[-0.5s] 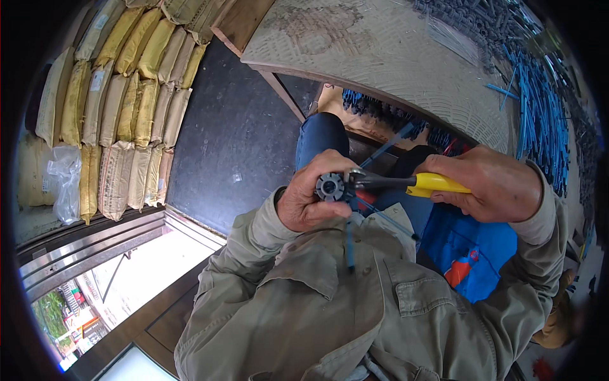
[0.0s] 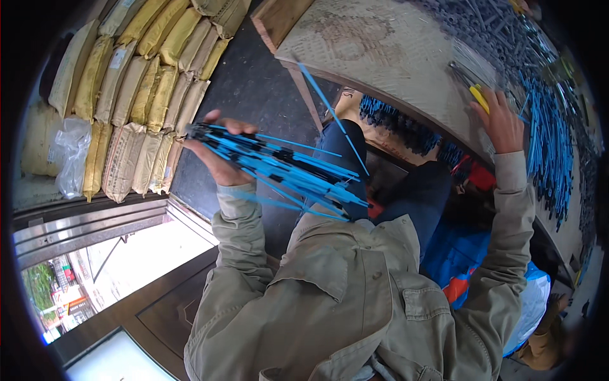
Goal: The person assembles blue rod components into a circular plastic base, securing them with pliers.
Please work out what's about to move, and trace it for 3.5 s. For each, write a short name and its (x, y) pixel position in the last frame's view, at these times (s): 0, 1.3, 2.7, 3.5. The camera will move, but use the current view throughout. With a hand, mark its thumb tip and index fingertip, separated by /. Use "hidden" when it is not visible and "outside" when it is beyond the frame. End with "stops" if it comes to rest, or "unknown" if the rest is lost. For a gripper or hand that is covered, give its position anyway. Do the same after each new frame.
blue rod assembly with circular base: (271, 167) (355, 181) (349, 232) (358, 193)
left hand: (183, 148)/(221, 112) (345, 184)/(351, 161) (345, 225)/(341, 224) (352, 206)/(355, 193)
right hand: (477, 108)/(485, 91) (362, 189)/(363, 172) (355, 251)/(360, 227) (365, 200)/(372, 186)

